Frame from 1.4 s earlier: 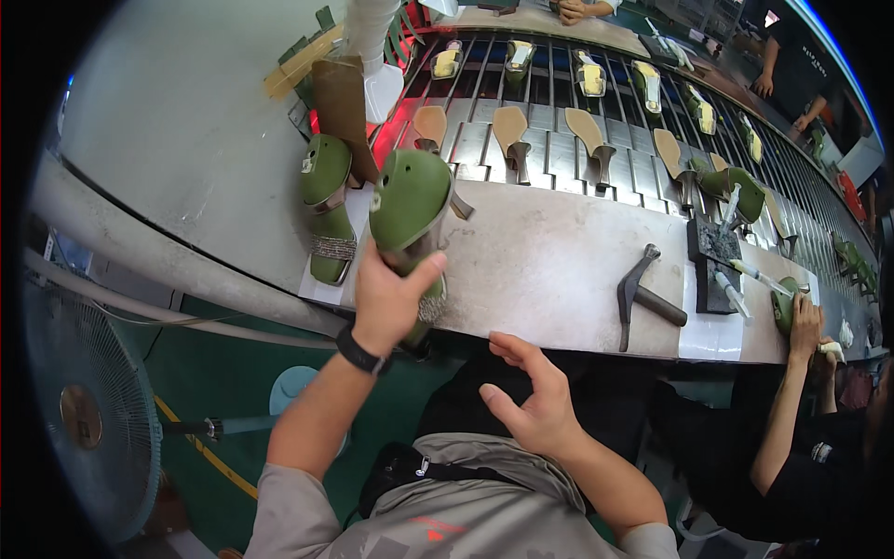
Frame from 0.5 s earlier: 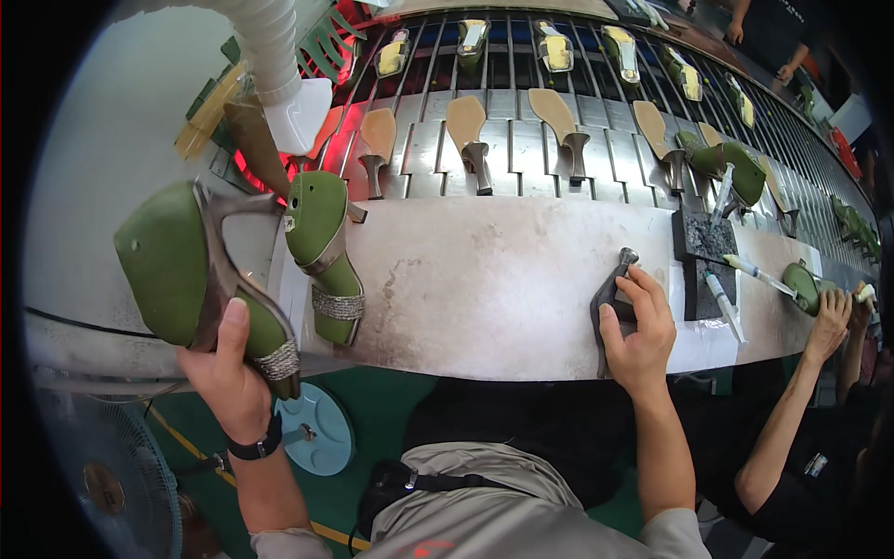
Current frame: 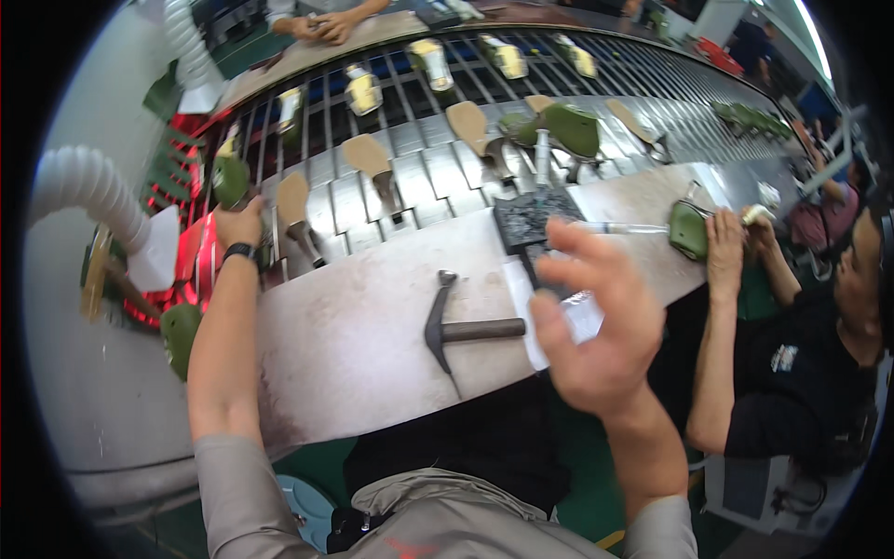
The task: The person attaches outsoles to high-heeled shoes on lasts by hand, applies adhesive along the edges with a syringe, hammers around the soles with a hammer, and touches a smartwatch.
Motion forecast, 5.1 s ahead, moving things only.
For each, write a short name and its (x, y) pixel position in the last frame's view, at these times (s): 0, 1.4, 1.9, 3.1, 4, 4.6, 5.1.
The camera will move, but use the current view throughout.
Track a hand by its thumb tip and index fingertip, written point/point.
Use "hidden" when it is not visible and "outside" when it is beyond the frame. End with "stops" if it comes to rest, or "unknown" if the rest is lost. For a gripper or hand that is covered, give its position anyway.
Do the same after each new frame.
green high-heeled sandal on last: (180, 340) (180, 340) (180, 340) (186, 363) (165, 390) stops
green high-heeled sandal on last: (235, 193) (266, 199) stops
green last with silver sandal upper: (576, 56) (585, 53) (584, 32) (326, 317) (242, 390) (253, 344) (282, 346)
tan outsole with silver heel: (636, 129) hidden hidden (375, 316) (362, 300) (362, 300) (445, 420)
left hand: (258, 194)/(231, 195) (384, 370)/(365, 340) (401, 329)/(391, 303) (198, 361)/(184, 355) (213, 415)/(192, 393) (155, 333)/(193, 301) (198, 327)/(230, 294)
right hand: (538, 293)/(552, 261) (580, 70)/(603, 63) (599, 43)/(617, 35) (371, 297)/(374, 314) (369, 312)/(368, 281) (361, 332)/(374, 322) (473, 448)/(448, 423)

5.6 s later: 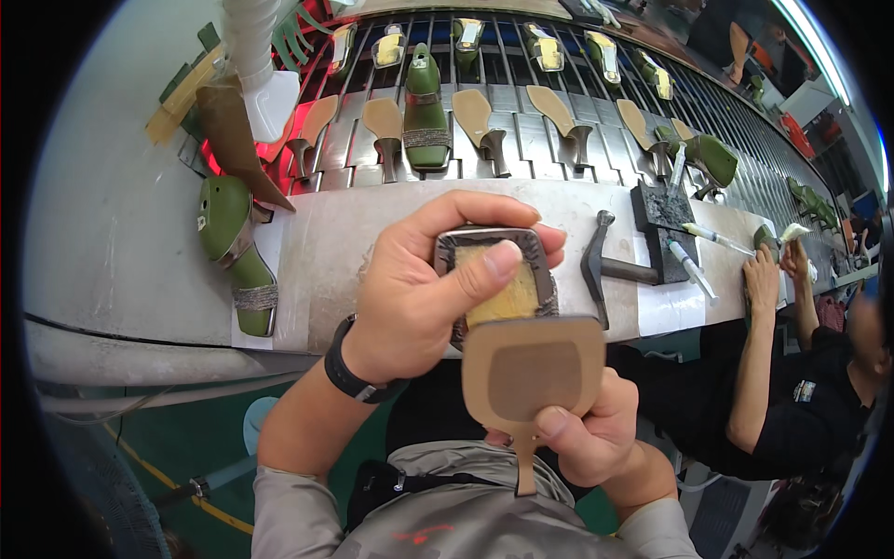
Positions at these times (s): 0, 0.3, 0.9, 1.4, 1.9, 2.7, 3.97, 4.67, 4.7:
green last with silver sandal upper: (494, 279) (492, 288) (496, 297) (488, 316) (508, 300) (435, 329) (403, 279) (442, 293) (440, 295)
tan outsole with silver heel: (532, 384) (516, 364) (512, 366) (541, 319) (564, 291) (451, 393) (367, 311) (446, 232) (442, 234)
left hand: (504, 240)/(524, 210) (450, 343)/(527, 248) (504, 378)/(526, 269) (440, 210)/(536, 197) (497, 205)/(547, 160) (397, 329)/(416, 308) (313, 194)/(345, 182) (383, 126)/(431, 108) (380, 126)/(427, 108)
right hand: (540, 401)/(507, 396) (520, 381)/(497, 393) (521, 386)/(504, 404) (564, 321)/(521, 342) (579, 283)/(536, 295) (443, 414)/(468, 425) (416, 344)/(433, 350) (459, 254)/(459, 274) (455, 258)/(457, 279)

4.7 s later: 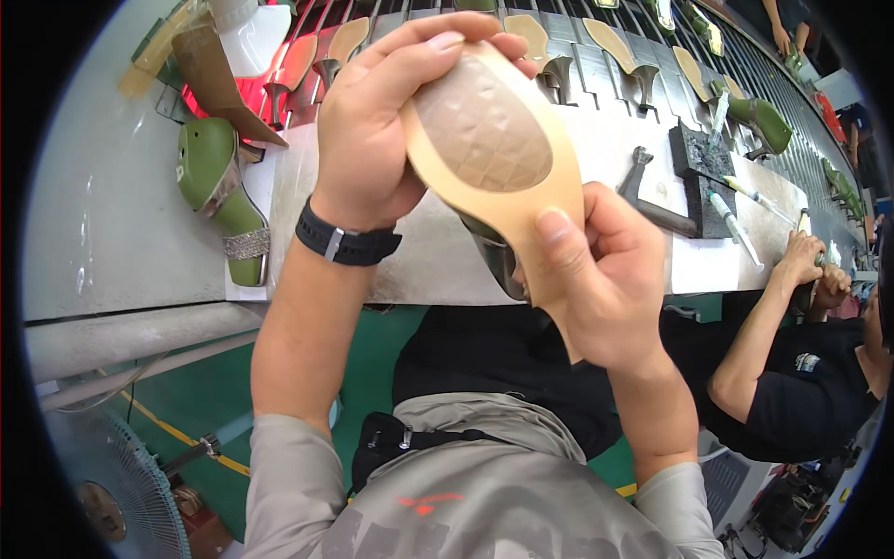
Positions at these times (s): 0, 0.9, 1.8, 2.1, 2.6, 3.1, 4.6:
green last with silver sandal upper: (487, 235) (456, 219) (490, 267) (478, 279) (463, 274) (474, 230) (489, 233)
tan outsole with silver heel: (503, 170) (413, 251) (511, 296) (510, 310) (478, 296) (496, 239) (516, 229)
left hand: (436, 36)/(495, 19) (288, 184)/(315, 139) (424, 140)/(487, 186) (432, 165)/(500, 207) (399, 181)/(492, 209) (452, 89)/(498, 144) (458, 86)/(522, 125)
right hand: (539, 208)/(532, 230) (465, 288)/(509, 282) (563, 329)/(589, 263) (527, 336)/(523, 301) (492, 291)/(492, 263) (492, 182)/(492, 151) (499, 206)/(527, 223)

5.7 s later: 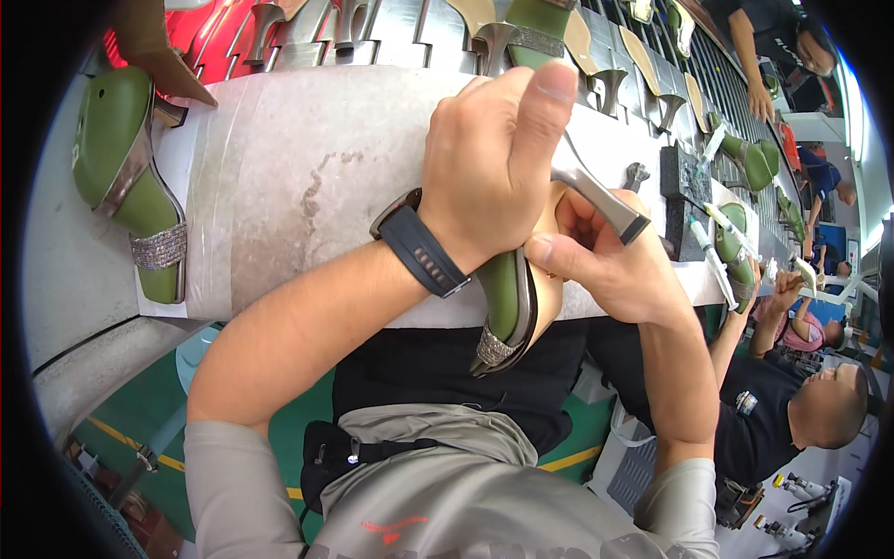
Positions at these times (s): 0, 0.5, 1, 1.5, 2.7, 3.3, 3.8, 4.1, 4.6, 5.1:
green last with silver sandal upper: (510, 259) (515, 263) (511, 234) (519, 228) (513, 208) (561, 227) (569, 226) (571, 227) (568, 231) (560, 233)
tan outsole with silver heel: (548, 259) (546, 277) (524, 279) (508, 288) (520, 263) (570, 262) (581, 259) (581, 260) (586, 261) (566, 278)
cobbler's hammer: (636, 182) (636, 182) (636, 182) (636, 182) (636, 182) (671, 266) (735, 232) (730, 228) (726, 230) (689, 294)
left hand: (555, 71)/(555, 116) (577, 156)/(550, 113) (475, 309)/(506, 232) (479, 300)/(510, 237) (479, 299)/(521, 219) (589, 227)/(585, 165) (575, 244)/(590, 174) (572, 247)/(591, 175) (577, 242)/(592, 173) (585, 218)/(588, 174)
right hand: (519, 249)/(559, 249) (533, 192)/(534, 200) (524, 275)/(552, 232) (512, 277)/(548, 262) (542, 254)/(564, 172) (634, 236)/(644, 199) (672, 243)/(648, 218) (669, 248)/(648, 225) (658, 257)/(658, 225) (614, 303)/(634, 266)

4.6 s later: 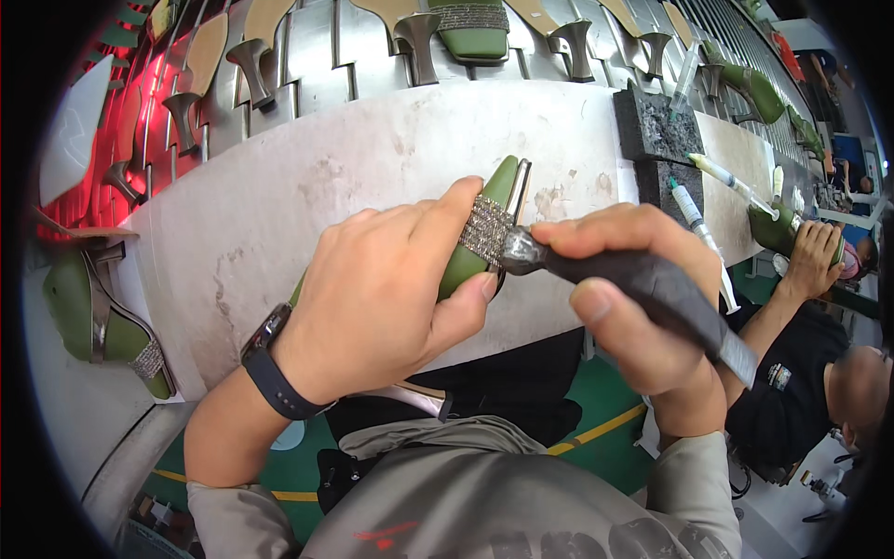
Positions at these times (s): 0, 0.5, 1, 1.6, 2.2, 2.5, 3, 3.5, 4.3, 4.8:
green last with silver sandal upper: (450, 268) (441, 273) (444, 269) (429, 280) (428, 286) (424, 284) (432, 274) (394, 337) (377, 509) (332, 345)
tan outsole with silver heel: (482, 300) (458, 327) (457, 322) (439, 324) (439, 321) (434, 317) (481, 287) (452, 324) (465, 535) (377, 315)
cobbler's hammer: (636, 284) (570, 392) (471, 427) (456, 429) (454, 438) (482, 439) (638, 284) (614, 237) outside (490, 501)
left hand: (468, 277)/(473, 178) (465, 249)/(470, 181) (467, 249)/(475, 181) (454, 257)/(440, 225) (455, 239)/(442, 223) (449, 236)/(436, 206) (481, 292)/(468, 180) (494, 378)/(454, 104) (474, 489)/(467, 521) (440, 388)/(377, 391)
right hand: (566, 292)/(566, 239) (518, 355)/(524, 316) (431, 395)/(452, 358) (420, 407)/(426, 372) (429, 394)/(438, 371) (443, 381)/(448, 359) (580, 250)/(568, 219) (590, 172)/(567, 164) outside/(599, 548) (455, 488)/(459, 457)

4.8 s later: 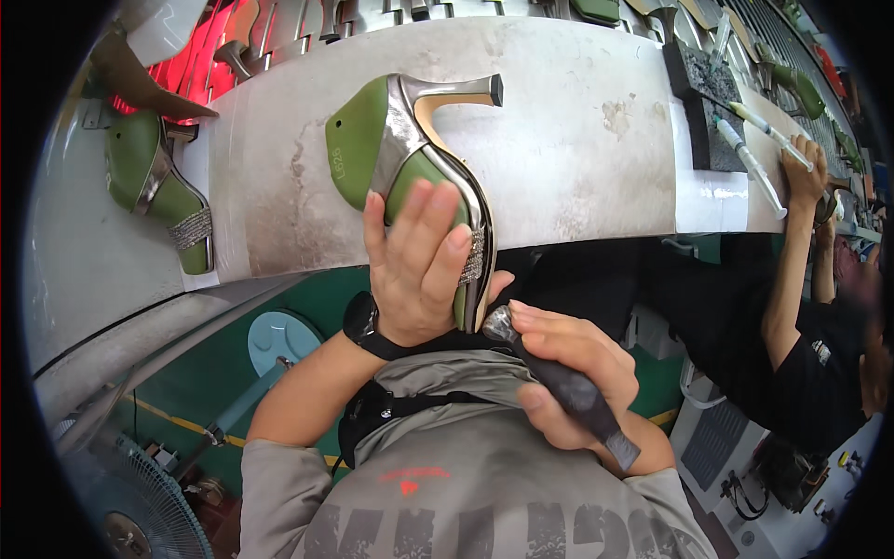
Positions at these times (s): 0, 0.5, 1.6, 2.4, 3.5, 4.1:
tan outsole with silver heel: (468, 170) (458, 170) (460, 177) (472, 171) (468, 157) (472, 150)
cobbler's hammer: (562, 384) (554, 374) (594, 273) (587, 280) (577, 325) (642, 296)
left hand: (510, 279)/(462, 222) (506, 273)/(459, 233) (481, 267)/(477, 258) (479, 270)/(477, 248) (486, 252)/(484, 228) (493, 247)/(492, 222)
right hand: (518, 378)/(530, 332) (502, 381)/(518, 323) (548, 302)/(537, 263) (546, 313)/(547, 258) (525, 331)/(532, 268) (624, 311)/(629, 237)

